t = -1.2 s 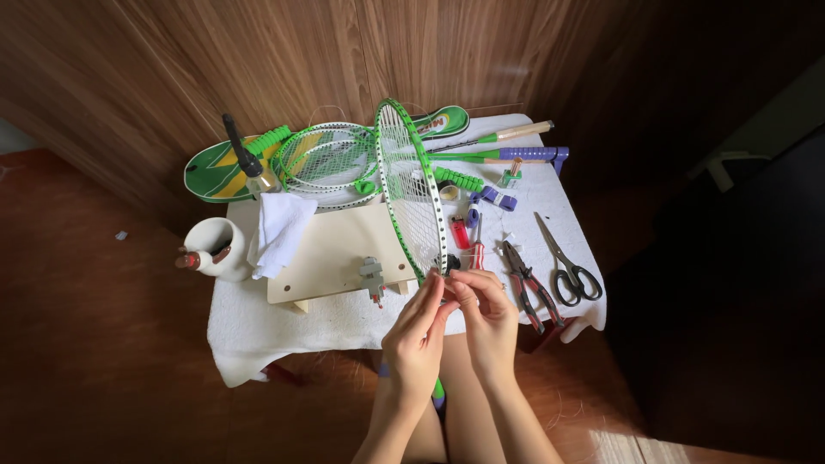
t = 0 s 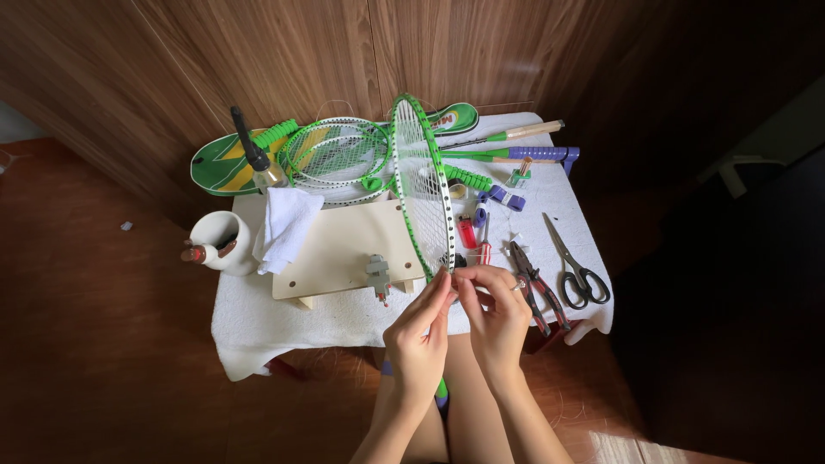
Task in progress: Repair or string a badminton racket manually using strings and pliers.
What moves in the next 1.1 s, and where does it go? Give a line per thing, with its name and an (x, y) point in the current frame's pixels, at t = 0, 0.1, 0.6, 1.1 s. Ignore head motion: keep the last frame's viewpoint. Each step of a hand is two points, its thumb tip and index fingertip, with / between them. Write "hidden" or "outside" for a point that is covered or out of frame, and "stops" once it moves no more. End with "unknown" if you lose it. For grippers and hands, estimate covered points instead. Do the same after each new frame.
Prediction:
green and white badminton racket: (427, 210) (422, 212) (445, 222) (421, 215)
left hand: (443, 298)/(443, 274) (445, 297)/(440, 272) (460, 309)/(473, 298) (461, 297)/(467, 274)
right hand: (463, 281)/(464, 271) (466, 282)/(467, 271) (484, 328)/(488, 333) (570, 279)/(594, 272)

